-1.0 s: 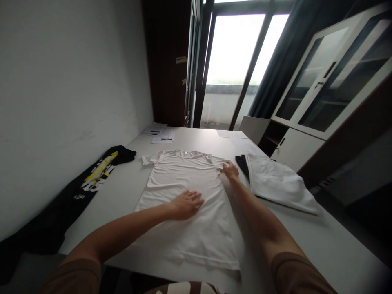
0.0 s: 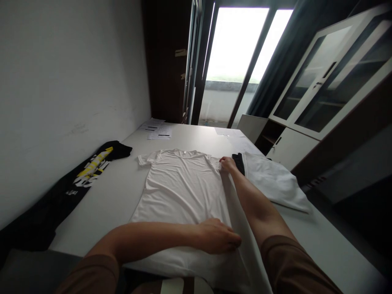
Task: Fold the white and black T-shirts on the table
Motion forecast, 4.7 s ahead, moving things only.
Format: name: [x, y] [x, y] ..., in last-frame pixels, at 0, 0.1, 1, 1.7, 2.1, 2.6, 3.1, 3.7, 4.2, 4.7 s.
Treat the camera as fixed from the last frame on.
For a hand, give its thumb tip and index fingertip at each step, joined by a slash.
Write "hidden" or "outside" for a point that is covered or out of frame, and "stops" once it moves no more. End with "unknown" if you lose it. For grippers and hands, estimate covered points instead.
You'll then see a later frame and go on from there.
white T-shirt: [185, 201] [185, 201] [173, 199] [172, 198] [173, 199] [174, 195] [176, 188] [174, 192] stops
left hand: [234, 250]/[234, 248] [232, 242]/[234, 240] [179, 228]/[187, 234] [184, 243]/[186, 244] [186, 237]/[189, 239] [199, 248]/[209, 228] [203, 242]/[211, 221] [160, 183]/[161, 175] [157, 182]/[157, 177] [141, 213]/[149, 199]

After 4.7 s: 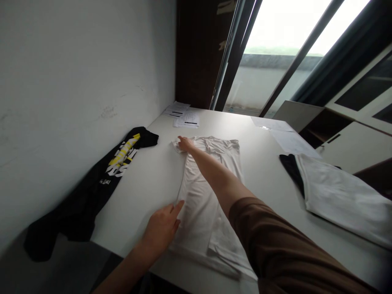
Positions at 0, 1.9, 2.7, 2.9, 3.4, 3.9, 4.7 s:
white T-shirt: [207, 196] [227, 198] stops
left hand: [177, 220]/[184, 204] [225, 241]/[236, 244] [231, 226]/[237, 220] [230, 217]/[236, 210] [232, 224]/[239, 215] [233, 229]/[240, 218] [233, 225]/[240, 213]
right hand: [179, 143]/[179, 138] [226, 136]/[223, 135] [236, 151]/[240, 148] [237, 153]/[239, 145] [240, 153]/[245, 149] unknown

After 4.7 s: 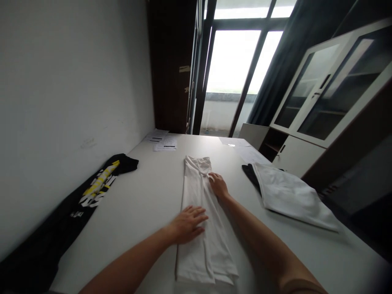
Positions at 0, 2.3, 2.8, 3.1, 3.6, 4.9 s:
white T-shirt: [202, 211] [215, 236] [210, 230] [207, 227] [202, 203] [206, 212]
left hand: [205, 232]/[210, 220] [209, 269]/[210, 269] [199, 202]/[205, 207] [194, 197]/[199, 201] unknown

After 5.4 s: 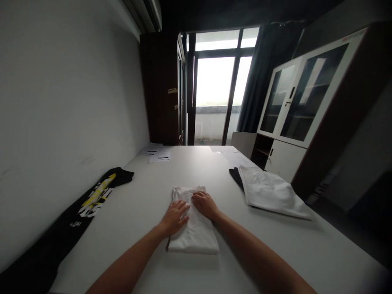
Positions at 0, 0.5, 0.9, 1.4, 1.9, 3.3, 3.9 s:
left hand: [188, 218]/[191, 207] [188, 219]/[190, 207] [186, 218]/[189, 206] [182, 212]/[183, 201] [181, 212]/[180, 200] stops
right hand: [195, 202]/[192, 199] [194, 202]/[192, 195] [195, 202]/[193, 194] [195, 200]/[193, 192] [196, 200]/[195, 192] [199, 198]/[198, 191] [197, 200]/[193, 198]

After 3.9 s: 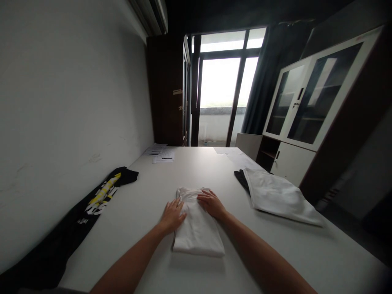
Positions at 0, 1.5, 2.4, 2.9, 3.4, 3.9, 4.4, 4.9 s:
left hand: [185, 214]/[184, 202] [187, 194]/[185, 188] [209, 265]/[217, 239] [211, 271]/[220, 243] [215, 289]/[228, 256] [208, 261]/[216, 236] [205, 252]/[212, 227] [207, 278]/[218, 243]

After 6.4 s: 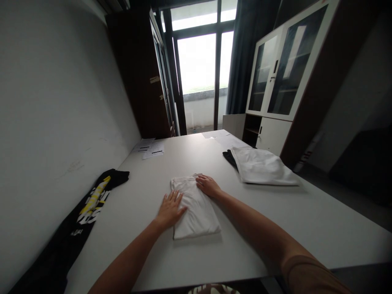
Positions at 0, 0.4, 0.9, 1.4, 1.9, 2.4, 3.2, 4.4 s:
left hand: [187, 208]/[184, 194] [180, 202]/[176, 190] [184, 206]/[182, 193] [187, 210]/[187, 194] [183, 204]/[183, 192] [184, 187]/[186, 181] [178, 187]/[176, 179] [191, 201]/[190, 188]
right hand: [197, 184]/[195, 181] [190, 193]/[187, 184] [193, 188]/[192, 180] [195, 186]/[194, 179] [193, 189]/[190, 182] [194, 187]/[192, 181] [192, 189]/[190, 180] [196, 181]/[198, 174]

